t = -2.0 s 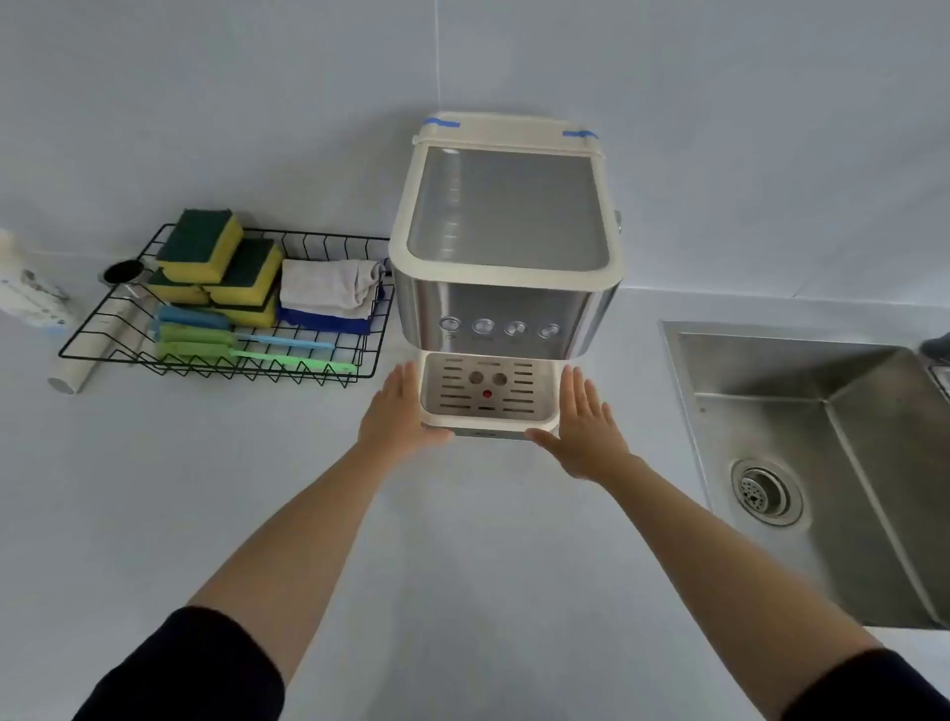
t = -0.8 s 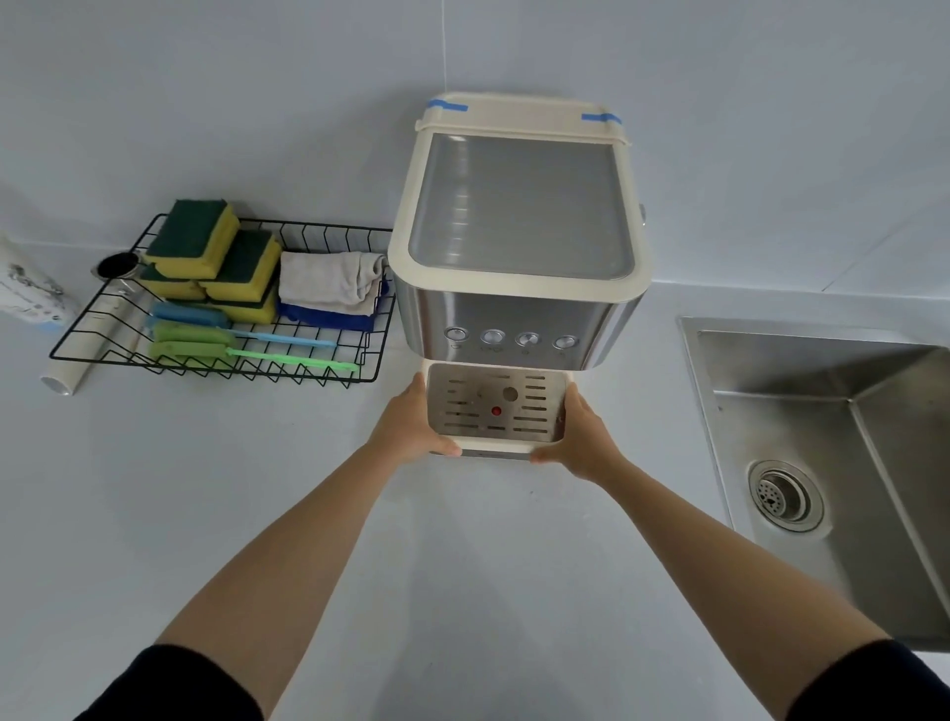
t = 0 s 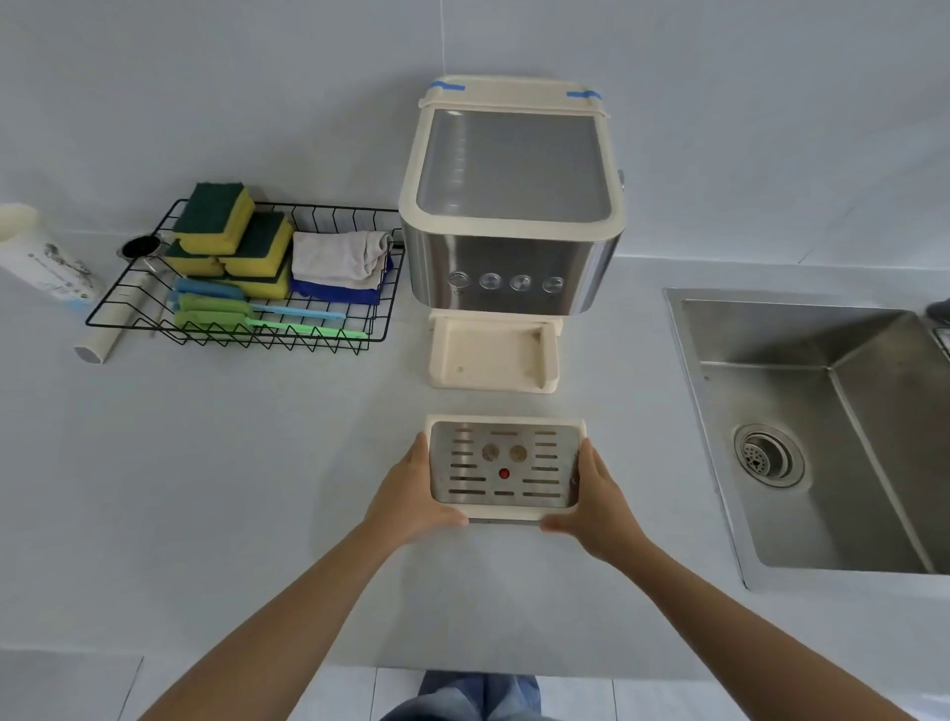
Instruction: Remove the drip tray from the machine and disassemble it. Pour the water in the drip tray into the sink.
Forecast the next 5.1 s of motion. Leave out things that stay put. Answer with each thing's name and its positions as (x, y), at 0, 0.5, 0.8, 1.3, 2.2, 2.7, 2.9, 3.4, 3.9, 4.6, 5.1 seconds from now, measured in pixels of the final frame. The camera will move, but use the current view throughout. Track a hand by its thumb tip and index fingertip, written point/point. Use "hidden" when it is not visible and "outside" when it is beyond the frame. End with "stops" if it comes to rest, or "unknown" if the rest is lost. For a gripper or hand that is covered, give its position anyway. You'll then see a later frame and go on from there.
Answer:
cream drip tray with red float: (505, 468) (515, 522) (517, 535) (517, 538) (517, 548) (517, 548) (517, 548) (517, 548) (517, 548) (511, 537) (524, 524)
slotted metal drip tray grate: (505, 464) (515, 517) (517, 530) (518, 532) (521, 533) (592, 475) (623, 443) stops
left hand: (470, 520)/(443, 442) (480, 571)/(444, 474) (481, 585)/(442, 481) (478, 526)/(468, 471) (503, 568)/(507, 507) (587, 511)/(585, 460) (617, 472)/(614, 429) (620, 466)/(619, 424) (587, 441)/(581, 385) (460, 620)/(437, 465) (461, 587)/(457, 444)
right hand: (537, 518)/(562, 434) (544, 577)/(576, 485) (546, 595)/(582, 497) (552, 558)/(563, 503) (529, 578)/(528, 518) (619, 525)/(615, 472) (649, 479)/(640, 432) (658, 462)/(644, 425) (633, 486)/(631, 408) (576, 615)/(603, 472) (585, 601)/(621, 463)

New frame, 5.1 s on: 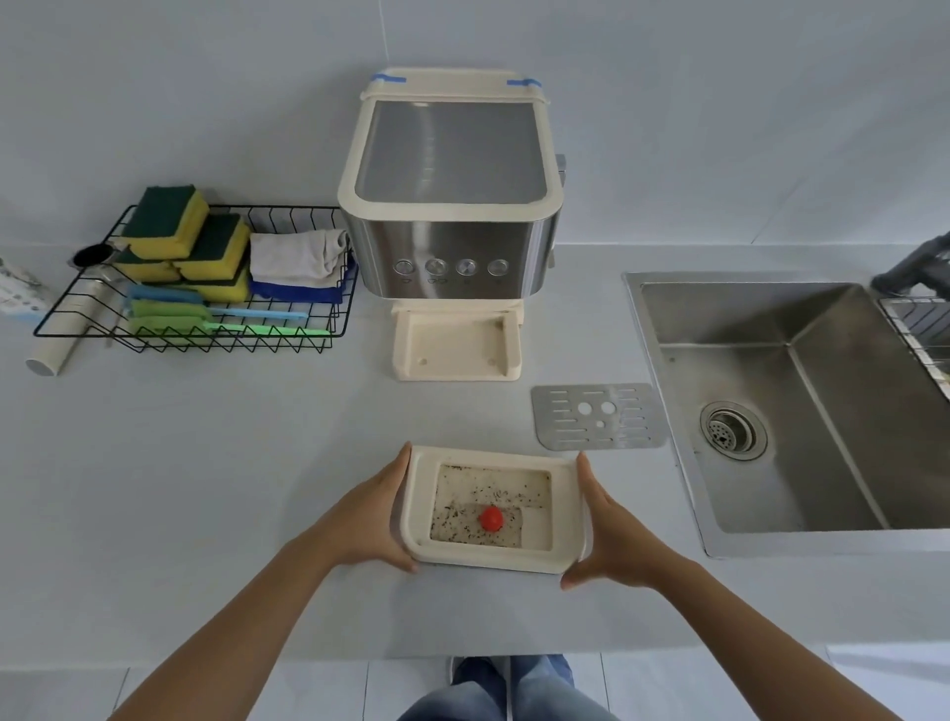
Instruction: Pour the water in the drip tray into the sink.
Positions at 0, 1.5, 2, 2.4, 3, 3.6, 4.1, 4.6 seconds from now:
cream drip tray with red float: (491, 510) (788, 381) (780, 373) (768, 361) (767, 381) (785, 362) (776, 396) (782, 381)
left hand: (427, 575)/(420, 435) (764, 346)/(741, 311) (768, 324)/(739, 302) (788, 287)/(767, 290) (815, 290)/(806, 302) (842, 263)/(851, 265) (802, 302)/(814, 308) (771, 318)/(745, 331)
right hand: (550, 579)/(581, 443) (892, 431)/(857, 351) (869, 400)/(853, 356) (846, 407)/(823, 373) (798, 438)/(765, 431) (795, 419)/(778, 413) (809, 452)/(795, 456) (887, 391)/(858, 383)

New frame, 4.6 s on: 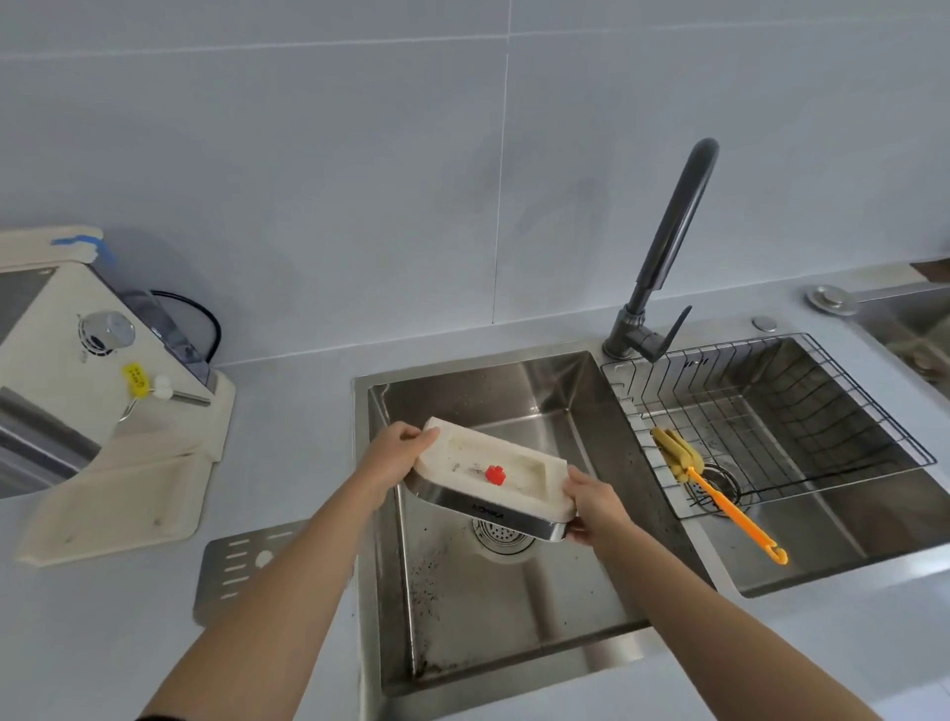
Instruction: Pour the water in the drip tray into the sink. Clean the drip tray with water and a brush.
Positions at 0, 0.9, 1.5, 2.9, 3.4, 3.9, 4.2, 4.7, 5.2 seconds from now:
cream drip tray with red float: (490, 480) (534, 452) (548, 417) (558, 419) (568, 418) (588, 419) (618, 411) (644, 413) (646, 386)
yellow sponge brush with orange handle: (705, 485) (705, 485) (705, 485) (705, 485) (716, 475) (726, 403) (660, 400) (691, 403) (667, 420)
left hand: (437, 427)/(428, 438) (462, 428)/(475, 448) (478, 396)/(484, 418) (491, 393)/(493, 415) (499, 394)/(498, 412) (520, 389)/(517, 405) (545, 382)/(554, 400) (570, 379)/(577, 390) (572, 350)/(582, 368)
right hand: (565, 483)/(551, 473) (614, 411)/(626, 400) (675, 304)/(675, 324) (698, 349)/(697, 334) (720, 496)/(734, 495) (759, 446)/(764, 457) (693, 429)/(683, 432) (720, 430)/(713, 437) (748, 501)/(725, 473)

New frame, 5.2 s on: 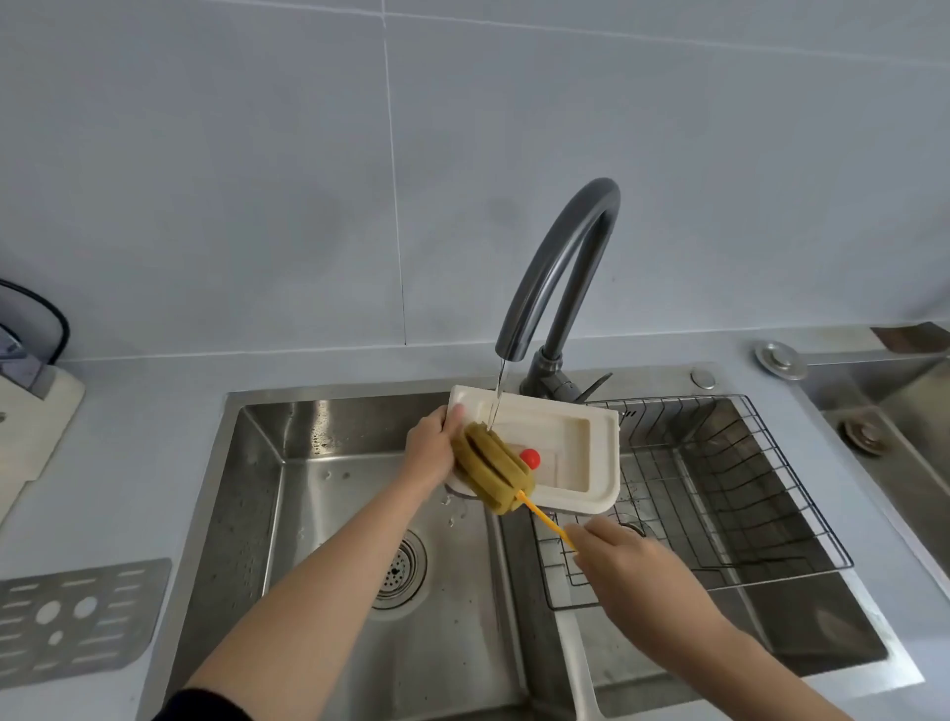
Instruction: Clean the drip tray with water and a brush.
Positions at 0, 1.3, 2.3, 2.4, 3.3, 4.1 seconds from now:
cream drip tray with red float: (536, 450) (458, 457) (422, 441) (422, 440) (458, 452) (532, 459)
yellow sponge brush with orange handle: (533, 507) (485, 482) (509, 445) (510, 457) (544, 467) (533, 477)
left hand: (456, 399)/(471, 419) (373, 422)/(383, 452) (337, 404)/(352, 418) (337, 403)/(350, 421) (373, 412)/(388, 437) (446, 409)/(460, 436)
right hand: (611, 617)/(588, 582) (541, 490)/(531, 490) (590, 463)/(554, 453) (585, 476)/(553, 468) (593, 469)/(613, 499) (610, 501)/(579, 502)

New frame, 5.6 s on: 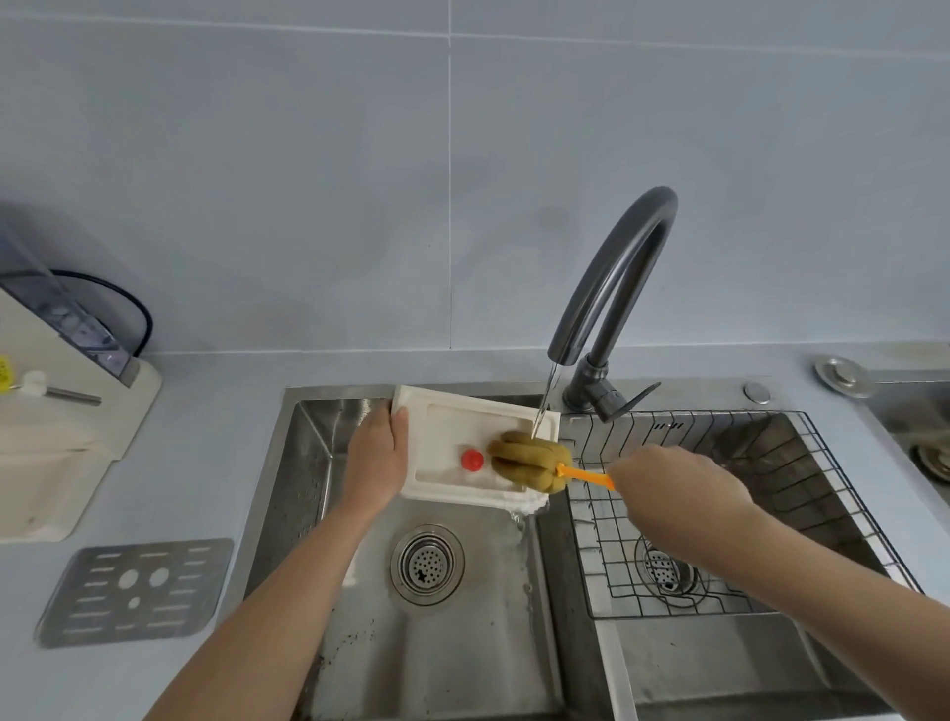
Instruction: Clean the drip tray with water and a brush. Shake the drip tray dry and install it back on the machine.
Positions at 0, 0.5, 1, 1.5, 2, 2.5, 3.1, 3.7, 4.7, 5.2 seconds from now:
cream drip tray with red float: (473, 450) (470, 476) (466, 471) (474, 471) (477, 471) (476, 470) (457, 489) (406, 587) (426, 557) (419, 602)
yellow sponge brush with orange handle: (573, 474) (594, 519) (687, 494) (625, 521) (617, 530) stops
left hand: (395, 403)/(403, 406) (390, 423)/(393, 445) (376, 429)/(386, 459) (384, 429)/(392, 461) (388, 427)/(401, 467) (386, 428)/(400, 464) (361, 442)/(379, 483) (325, 541)/(328, 567) (405, 449)/(396, 472) (349, 558)/(344, 585)
right hand: (639, 478)/(623, 489) (661, 511)/(688, 554) (737, 531)/(730, 548) (655, 570)/(638, 561) (620, 445)/(660, 413) (613, 395)/(619, 393) (531, 470)/(530, 432) (487, 579)/(471, 574) (433, 619)/(405, 629) (489, 589)/(482, 605)

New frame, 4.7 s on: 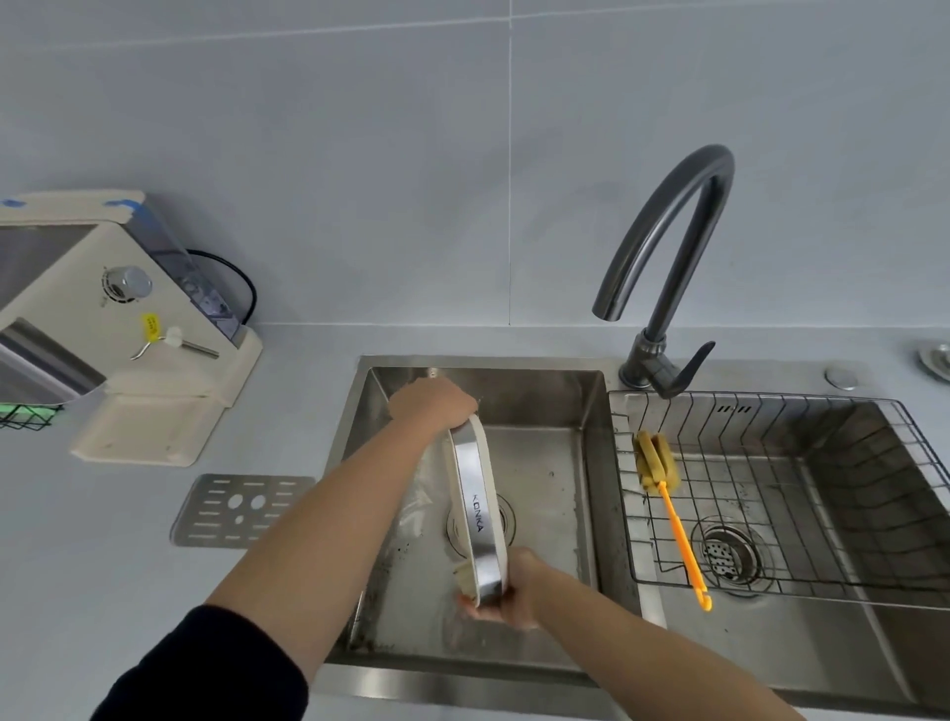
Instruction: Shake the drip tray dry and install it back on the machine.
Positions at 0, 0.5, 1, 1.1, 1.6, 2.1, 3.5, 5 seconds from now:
cream drip tray with red float: (477, 505) (470, 546) (480, 555) (480, 500) (486, 515) (484, 557) (255, 548) (174, 630)
slotted metal drip tray grate: (240, 510) (240, 510) (240, 510) (240, 510) (240, 510) (240, 510) (240, 510) (280, 508)
left hand: (461, 406)/(452, 425) (409, 500)/(404, 521) (411, 520)/(408, 541) (408, 460)/(416, 482) (409, 490)/(409, 514) (408, 527)/(405, 548) (163, 537)/(176, 549) (186, 533)/(209, 475)
right hand: (481, 563)/(456, 569) (535, 545)/(528, 560) (558, 550)/(548, 564) (553, 494)/(546, 510) (558, 498)/(554, 510) (556, 543)/(552, 564) (323, 545)/(283, 524) (261, 525)/(280, 468)

